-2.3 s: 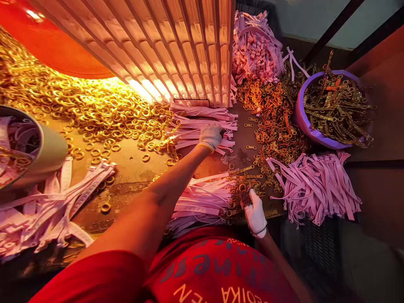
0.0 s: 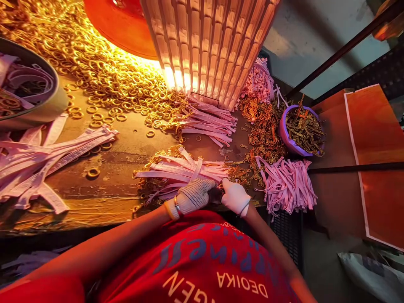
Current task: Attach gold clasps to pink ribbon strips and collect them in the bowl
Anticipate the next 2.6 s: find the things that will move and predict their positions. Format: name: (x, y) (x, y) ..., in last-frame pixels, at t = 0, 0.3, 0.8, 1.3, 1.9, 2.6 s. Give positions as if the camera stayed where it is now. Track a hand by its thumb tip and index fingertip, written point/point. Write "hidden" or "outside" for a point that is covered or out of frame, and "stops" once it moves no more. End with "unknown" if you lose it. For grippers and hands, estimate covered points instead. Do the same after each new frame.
pink ribbon strip: (199, 194) (202, 195) (201, 193) (201, 182) (191, 170) (169, 174)
gold clasp: (220, 186) (221, 187) (224, 188) (227, 189) (230, 175) (222, 179)
left hand: (216, 194)/(212, 197) (216, 195)/(214, 198) (220, 191)/(217, 195) (216, 183)/(209, 184) (166, 155)/(158, 161) (213, 176)/(211, 180)
right hand: (225, 195)/(224, 189) (222, 200)/(224, 195) (230, 196)/(228, 192) (234, 197)/(234, 194) (230, 184)/(225, 177) (225, 187)/(219, 181)

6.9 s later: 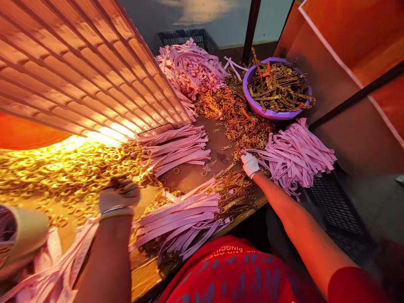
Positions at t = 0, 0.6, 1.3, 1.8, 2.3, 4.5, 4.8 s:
handful of gold rings: (120, 183) (199, 199) (183, 222) (188, 227) hidden hidden hidden
small bunch of gold clasps: (242, 155) (215, 175) (197, 193) (198, 195) (203, 195) (215, 204) (210, 207)
left hand: (119, 178)/(121, 183) (205, 185)/(208, 190) (184, 200)/(193, 203) (193, 206)/(199, 200) unknown
right hand: (246, 161)/(243, 160) (209, 183)/(208, 175) (191, 202)/(196, 191) (189, 207)/(196, 196) (198, 200)/(195, 193) (224, 210)/(216, 211) (209, 213)/(212, 216)

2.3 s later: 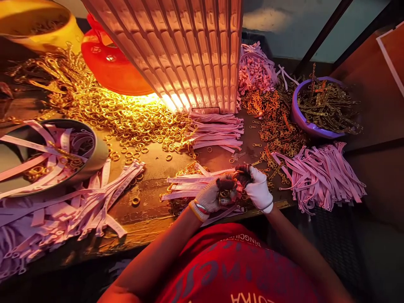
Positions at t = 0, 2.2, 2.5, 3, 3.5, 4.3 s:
small bunch of gold clasps: (241, 175) (241, 188) (239, 189) (249, 175) (258, 178) (229, 182)
right hand: (236, 177)/(234, 171) (248, 197)/(240, 195) (237, 194)/(239, 198) (251, 187)/(247, 183) (257, 186)/(253, 176) (235, 190)/(233, 187)

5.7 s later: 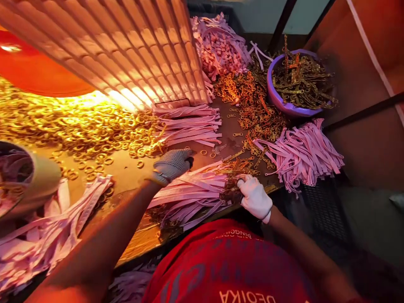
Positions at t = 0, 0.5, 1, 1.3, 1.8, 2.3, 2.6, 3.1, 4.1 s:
handful of gold rings: hidden hidden hidden hidden (202, 188) (206, 199) (210, 201) (209, 196) hidden
small bunch of gold clasps: hidden hidden hidden (253, 155) (246, 153) (229, 178) (228, 181) (224, 181) (242, 173)
left hand: (189, 159)/(192, 156) (204, 157)/(206, 151) (205, 155)/(203, 156) (206, 155)/(204, 161) (216, 171)/(216, 177) (219, 177)/(221, 189) (226, 188)/(222, 197) (222, 179)/(220, 182) unknown
right hand: (241, 190)/(237, 184) (263, 160)/(264, 155) unknown

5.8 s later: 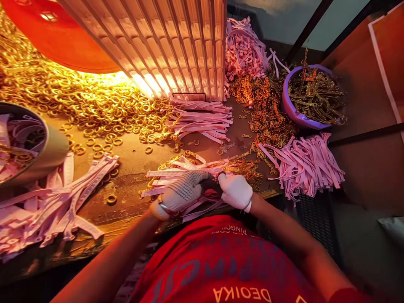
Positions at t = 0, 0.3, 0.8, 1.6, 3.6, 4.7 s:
pink ribbon strip: (197, 187) (204, 173) hidden hidden hidden hidden
pink ribbon strip: hidden hidden hidden hidden (206, 128) (200, 191)
small bunch of gold clasps: (217, 178) (245, 175) hidden hidden hidden hidden
left hand: (207, 185)/(213, 183) (180, 167)/(186, 167) (219, 164)/(219, 164) (228, 157)/(226, 165) (224, 135)/(222, 134) unknown
right hand: (223, 186)/(222, 181) (246, 181)/(246, 178) (260, 148)/(258, 145) (250, 145)/(245, 140) (247, 174)/(242, 169) (225, 191)/(222, 187)

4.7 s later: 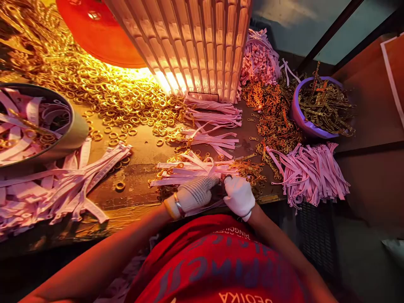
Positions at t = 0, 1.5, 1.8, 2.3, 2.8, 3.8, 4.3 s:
handful of gold rings: hidden (194, 178) (216, 179) (214, 187) (216, 195) hidden hidden
small bunch of gold clasps: hidden (266, 153) (264, 154) (247, 156) (235, 178) (257, 179) (260, 179)
right hand: (230, 189)/(227, 186) (267, 164)/(263, 161) (266, 160)/(262, 157) (246, 157)/(240, 153) (240, 186)/(236, 182) (252, 188)/(248, 182) (260, 183)/(255, 184)

